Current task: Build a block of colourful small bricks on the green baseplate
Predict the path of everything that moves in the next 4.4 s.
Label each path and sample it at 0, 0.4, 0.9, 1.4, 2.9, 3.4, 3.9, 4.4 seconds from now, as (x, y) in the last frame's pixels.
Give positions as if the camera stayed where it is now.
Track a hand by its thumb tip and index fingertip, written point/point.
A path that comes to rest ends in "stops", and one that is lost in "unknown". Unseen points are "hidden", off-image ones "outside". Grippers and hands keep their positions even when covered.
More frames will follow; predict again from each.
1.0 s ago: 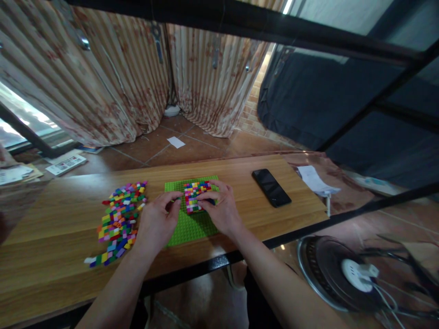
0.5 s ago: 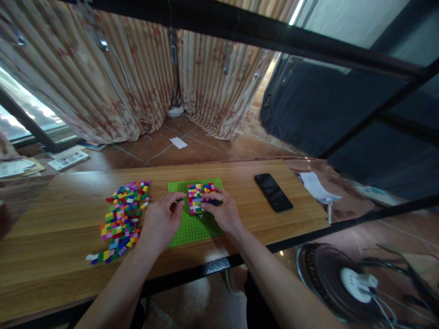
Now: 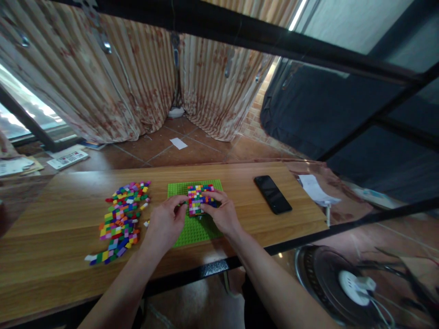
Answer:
left hand: (186, 205)/(191, 202) (187, 203)/(187, 196) (191, 205)/(194, 194) (197, 204)/(198, 197) (190, 205)/(192, 204) (179, 206)/(182, 202) (153, 228)/(159, 221) (155, 218)/(160, 220)
right hand: (201, 206)/(201, 195) (210, 196)/(209, 189) (195, 206)/(185, 203) (195, 208)/(188, 209) (205, 205)/(206, 198) (207, 200)/(209, 196) (212, 192)/(212, 192) (211, 192)/(210, 193)

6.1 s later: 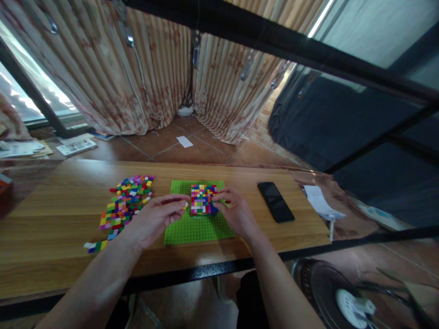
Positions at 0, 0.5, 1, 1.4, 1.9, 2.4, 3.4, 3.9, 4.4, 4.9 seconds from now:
small white brick: (187, 204) (186, 206) (188, 207) (189, 205) (192, 207) (202, 202) (212, 204) (216, 201) (215, 200) (214, 197)
right hand: (215, 203)/(211, 202) (210, 204)/(210, 201) (209, 206)/(213, 200) (210, 200)/(210, 198) (191, 209)/(185, 206) (202, 205)/(197, 202) (214, 205)/(211, 206) (217, 201)/(215, 203) (213, 199)/(217, 205) (214, 197)/(215, 204)

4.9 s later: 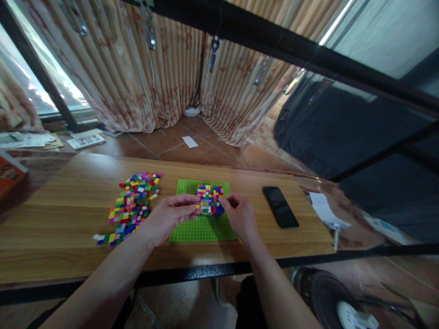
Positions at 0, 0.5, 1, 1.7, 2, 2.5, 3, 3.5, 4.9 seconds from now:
small yellow brick: (198, 207) (199, 209) (200, 206) (222, 200) (223, 204) (222, 202) hidden hidden hidden
left hand: (201, 208)/(201, 201) (201, 209)/(201, 203) (201, 208)/(204, 198) (198, 201)/(199, 199) (198, 202)/(199, 201) (199, 203)/(199, 201) (190, 202)/(190, 200) (166, 209)/(168, 208) (175, 191)/(176, 189)
right hand: (220, 198)/(221, 205) (195, 214)/(192, 209) (199, 209)/(195, 206) (222, 201)/(219, 201) (223, 205)/(220, 205) (220, 205)/(222, 204) (219, 206)/(223, 207) (219, 200)/(221, 204) (229, 203)/(228, 203)

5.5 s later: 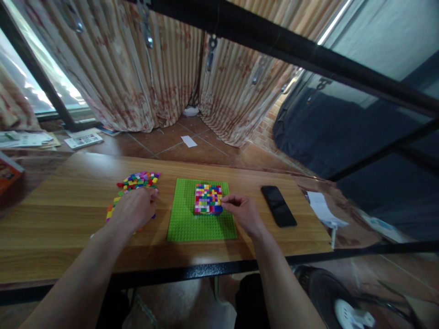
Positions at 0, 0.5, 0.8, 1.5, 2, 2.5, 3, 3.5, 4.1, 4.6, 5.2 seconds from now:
small yellow brick: hidden hidden hidden (194, 197) (201, 200) (210, 195) (214, 198) hidden hidden hidden hidden
left hand: (153, 202)/(156, 201) (152, 197)/(157, 196) (151, 198)/(157, 196) (196, 199)/(196, 202) (202, 204)/(204, 203) (199, 202)/(201, 203) (199, 208)/(198, 211) (198, 207)/(196, 209) (197, 206)/(196, 213) (198, 205)/(198, 210) (202, 205)/(196, 206)
right hand: (221, 204)/(222, 202) (220, 204)/(223, 204) (219, 201)/(221, 204) (201, 204)/(201, 201) (201, 205)/(197, 202) (210, 199)/(205, 192) (216, 199)/(211, 198) (210, 203)/(204, 202) (206, 204)/(199, 203) (206, 205)/(199, 205) (201, 206)/(198, 203)

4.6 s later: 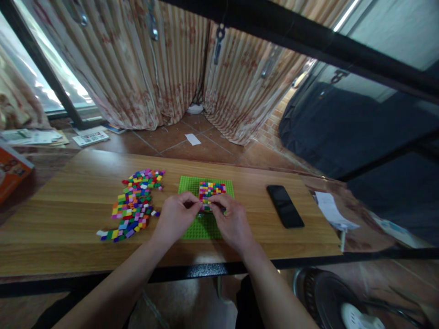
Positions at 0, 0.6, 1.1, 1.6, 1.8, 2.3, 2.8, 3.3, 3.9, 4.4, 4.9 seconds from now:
pile of loose colourful bricks: (136, 205) (136, 205) (136, 205) (136, 205) (136, 205) (138, 208) (124, 205) (134, 214) stops
small red brick: hidden hidden hidden hidden hidden (111, 176) (111, 176) (119, 177) (126, 178) (198, 195) (213, 199)
left hand: (203, 203)/(202, 208) (206, 204)/(200, 204) (207, 202)/(201, 204) (207, 201)/(201, 203) (204, 199)/(200, 204) (162, 173)/(154, 162) (170, 190)/(174, 185) (136, 184)/(146, 179) (136, 179)/(140, 182) (197, 201)/(203, 191) (205, 203)/(210, 192)
right hand: (210, 204)/(203, 203) (206, 205)/(202, 202) (205, 204)/(204, 202) (207, 205)/(207, 199) (212, 200)/(210, 195) (211, 197)/(206, 194) (205, 196)/(199, 196) (205, 197)/(199, 197) (209, 195)/(203, 195) (209, 198)/(202, 194) (208, 203)/(202, 201)

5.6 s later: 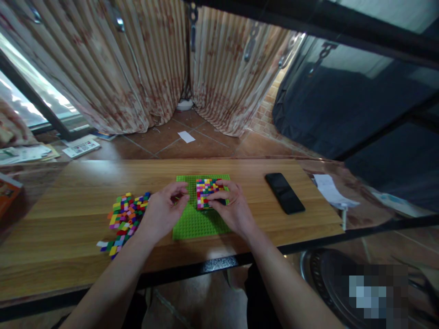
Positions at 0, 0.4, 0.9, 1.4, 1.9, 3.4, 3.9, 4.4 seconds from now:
small green brick: hidden hidden hidden hidden hidden (213, 188) (215, 197) (211, 199)
left hand: (188, 195)/(189, 187) (205, 197)/(200, 188) (204, 197)/(199, 189) (141, 200)/(147, 197) (166, 197)/(170, 198) (195, 198)/(197, 194) stops
right hand: (210, 201)/(206, 200) (208, 201)/(208, 201) (209, 201)/(209, 202) (212, 196)/(210, 198) (207, 194)/(202, 193) (215, 192)/(206, 183) (219, 199)/(214, 197) (212, 202)/(211, 197)

